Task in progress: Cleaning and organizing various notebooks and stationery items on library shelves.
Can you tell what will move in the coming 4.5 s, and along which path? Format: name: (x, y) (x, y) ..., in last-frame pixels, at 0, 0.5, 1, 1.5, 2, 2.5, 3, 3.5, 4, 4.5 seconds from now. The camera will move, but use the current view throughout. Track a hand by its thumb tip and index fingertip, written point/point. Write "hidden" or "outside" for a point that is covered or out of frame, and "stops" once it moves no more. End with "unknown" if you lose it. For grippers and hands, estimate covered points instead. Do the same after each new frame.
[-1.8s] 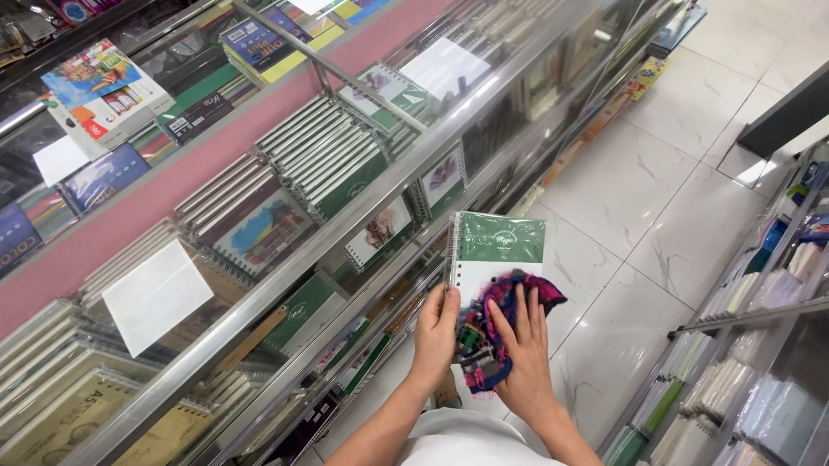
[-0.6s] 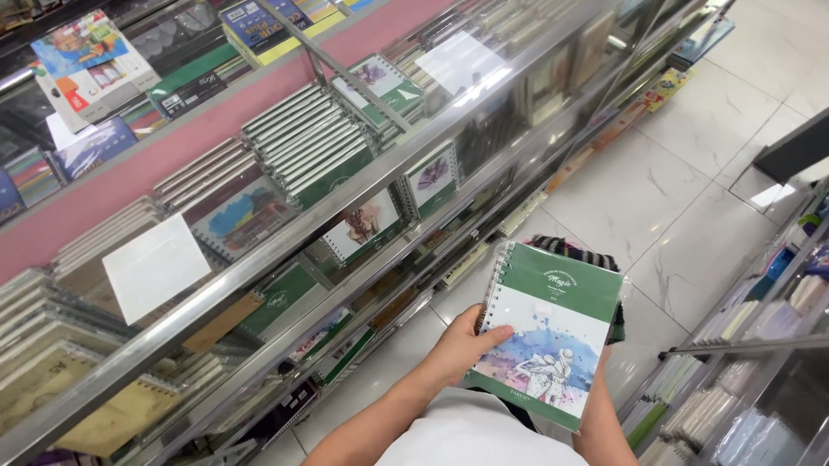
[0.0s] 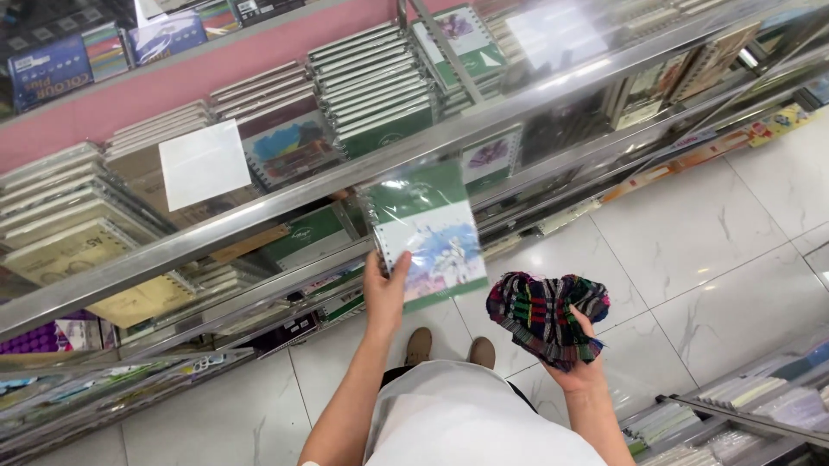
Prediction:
multicolored striped cloth: (547, 315) (574, 313) (593, 331) (597, 334) (598, 333) (606, 332) (601, 265) (563, 308) (674, 291) (660, 351)
green sketchbook with blue watercolor cover: (425, 236) (400, 194) stops
small green sketchbook with purple artwork: (492, 157) (492, 157) (492, 157) (490, 165) (499, 169) (509, 159) (556, 248) (551, 235) (606, 316) (600, 308)
left hand: (407, 257)/(399, 248) (383, 200)/(360, 200) (423, 209)/(380, 205) (479, 179)/(452, 166) (488, 181)/(462, 171) (503, 179)/(485, 172) (546, 261)/(551, 243) (532, 227)/(531, 216) (585, 292)/(586, 289) (581, 283)/(573, 281)
right hand: (573, 309)/(551, 298) (595, 306)/(576, 295) (617, 324)/(599, 313) (620, 328)/(599, 318) (619, 325)/(599, 313) (623, 323)/(605, 312) (569, 282)/(593, 230) (558, 321)/(566, 287) (697, 312)/(636, 284) (655, 345)/(625, 317)

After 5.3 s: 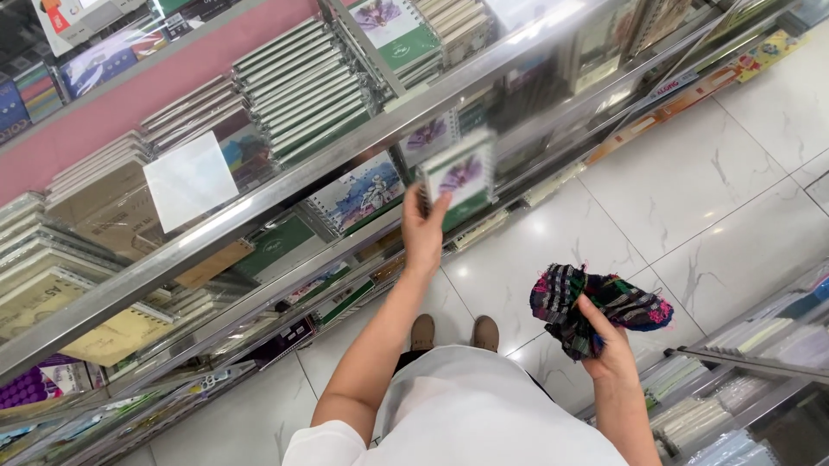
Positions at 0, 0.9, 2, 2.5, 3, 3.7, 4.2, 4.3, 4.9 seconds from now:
multicolored striped cloth: (596, 307) (573, 306) (668, 313) (713, 266) (783, 156) (742, 106) (722, 137) (752, 116) (744, 102)
small green sketchbook with purple artwork: (460, 180) (433, 146) (439, 152) stops
cream sketchbook with tower artwork: (600, 52) (600, 52) (600, 52) (597, 51) (637, 82) (687, 105) (656, 122) (677, 125) (667, 112)
left hand: (446, 196)/(435, 181) (422, 156)/(410, 176) (592, 104)/(566, 94) (591, 67)/(565, 68) (615, 91)/(610, 89) (665, 107)/(652, 109) (625, 120)/(625, 127) (645, 123)/(643, 129) (647, 123)/(632, 130)
right hand: (585, 302)/(587, 287) (567, 298)/(562, 290) (671, 300)/(658, 295) (712, 254)/(700, 247) (777, 156)/(764, 140) (713, 102)/(699, 99) (699, 137)/(673, 133) (731, 118)/(702, 104) (713, 105)/(705, 93)

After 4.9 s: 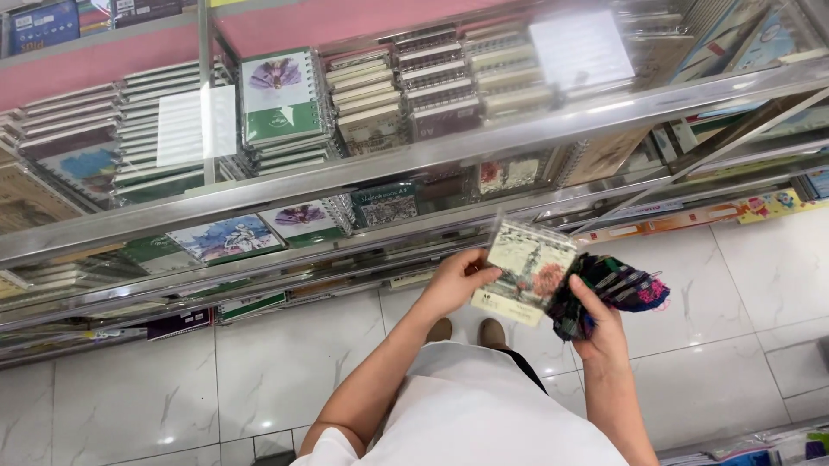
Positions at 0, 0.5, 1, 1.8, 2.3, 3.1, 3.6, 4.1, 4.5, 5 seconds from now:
multicolored striped cloth: (605, 293) (621, 295) (615, 298) (596, 292) (481, 292) (540, 258) (522, 264) (569, 283) (583, 289) (510, 292)
cream sketchbook with tower artwork: (526, 273) (512, 177) (525, 181) stops
maroon A6 sketchbook: (447, 189) hidden hidden (457, 171) (479, 253) (483, 280) (459, 273) (456, 180) (455, 188) (455, 188)
left hand: (502, 277)/(495, 274) (499, 182)/(486, 178) (510, 184)/(478, 177) (427, 173)/(418, 177) (430, 260)/(439, 258) (451, 279)/(452, 271) (439, 273)/(436, 268) (430, 168)/(428, 171) (443, 168)/(408, 167) (412, 351)/(401, 353)
right hand: (573, 284)/(582, 265) (610, 286)/(612, 271) (605, 290)/(602, 279) (590, 286)/(580, 277) (484, 323)/(461, 272) (532, 247)/(500, 243) (493, 266)/(485, 255) (561, 273)/(552, 267) (575, 279)/(562, 273) (498, 295)/(488, 291)

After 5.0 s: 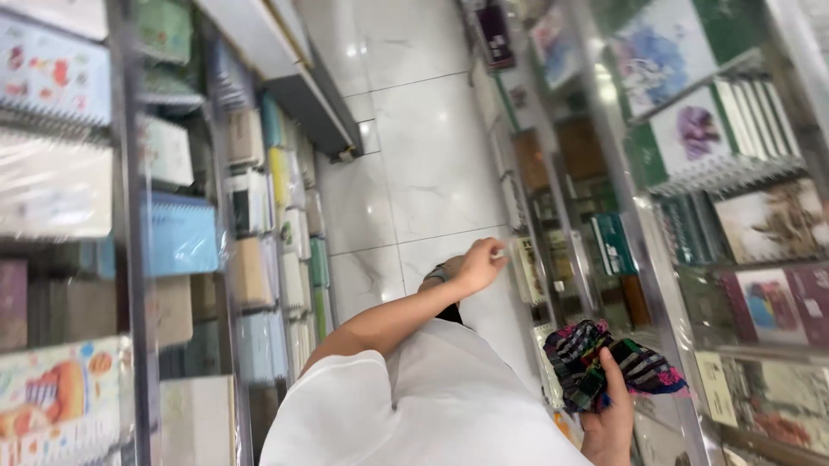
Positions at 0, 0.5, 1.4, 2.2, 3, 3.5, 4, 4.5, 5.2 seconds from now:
multicolored striped cloth: (606, 365) (529, 319) (433, 291) (247, 262) (357, 240) (291, 249) (229, 257) (323, 187) (338, 202)
plain ivory spiral notebook: (52, 185) (52, 185) (61, 208) (274, 265) (280, 272) (272, 239) (275, 219) (76, 210) (41, 196)
left hand: (505, 257)/(501, 247) (328, 239)/(317, 237) (37, 239)/(12, 244) (250, 302)/(244, 275) (235, 311)/(243, 282) (240, 289)/(251, 271) (258, 266)/(261, 251) (125, 255)/(102, 251) (65, 231)/(22, 270)
right hand: (606, 352)/(600, 341) (527, 308)/(510, 305) (425, 276)/(423, 273) (252, 288)/(214, 247) (347, 215)/(335, 220) (297, 195)/(286, 209) (280, 171)/(264, 185) (315, 145)/(299, 159) (326, 165)/(316, 186)

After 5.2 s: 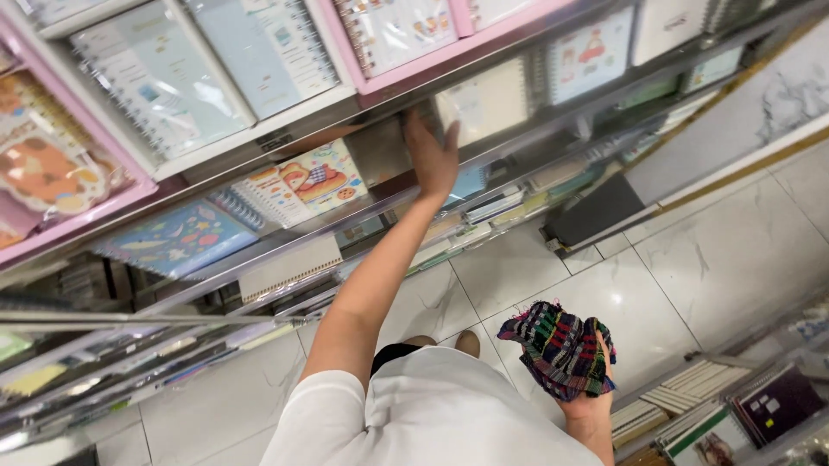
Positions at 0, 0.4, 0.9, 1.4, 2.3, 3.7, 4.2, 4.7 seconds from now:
multicolored striped cloth: (560, 347) (525, 318) (490, 313) (487, 311) (451, 302) hidden hidden hidden
bear bakery spiral notebook: (303, 184) (303, 184) (308, 184) (331, 174) (461, 258) (469, 270) (499, 266) (500, 272)
left hand: (455, 123)/(412, 106) (305, 211)/(261, 210) (291, 200)/(265, 205) (307, 196)/(289, 195) (422, 279)/(424, 267) (430, 289)/(430, 285) (456, 287)/(454, 282) (453, 290)/(451, 283)
right hand: (598, 329)/(568, 317) (552, 291)/(526, 289) (505, 283)/(485, 285) (503, 284)/(482, 284) (442, 330)/(443, 274) unknown

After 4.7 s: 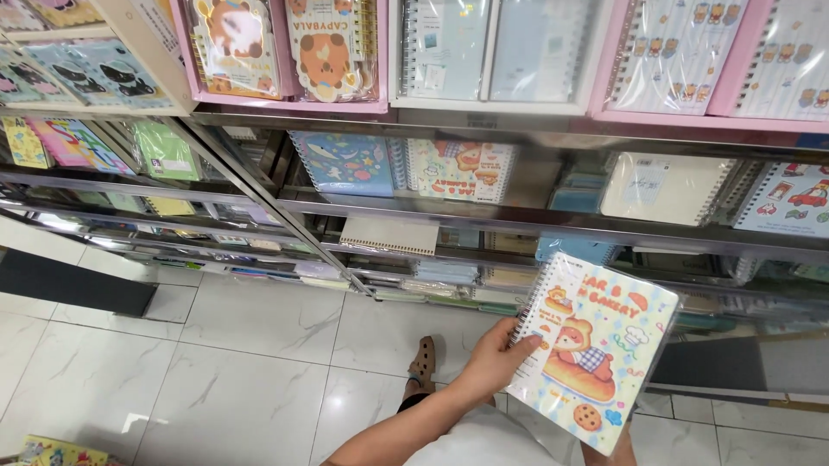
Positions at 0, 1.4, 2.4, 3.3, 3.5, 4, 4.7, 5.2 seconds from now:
multicolored striped cloth: hidden (585, 396) (561, 398) (482, 377) (420, 376) (265, 348) (339, 347) (274, 336)
bear bakery spiral notebook: (592, 349) (469, 174) (472, 167) stops
blue whale-pattern spiral notebook: (343, 164) (343, 164) (350, 155) (345, 273) (334, 323) (276, 387) (226, 385) (300, 393)
left hand: (536, 337)/(535, 331) (437, 173)/(415, 164) (320, 161)/(315, 162) (310, 271)/(320, 271) (309, 325)/(315, 323) (240, 370)/(263, 380) (208, 384)/(220, 385) (267, 382)/(283, 381)

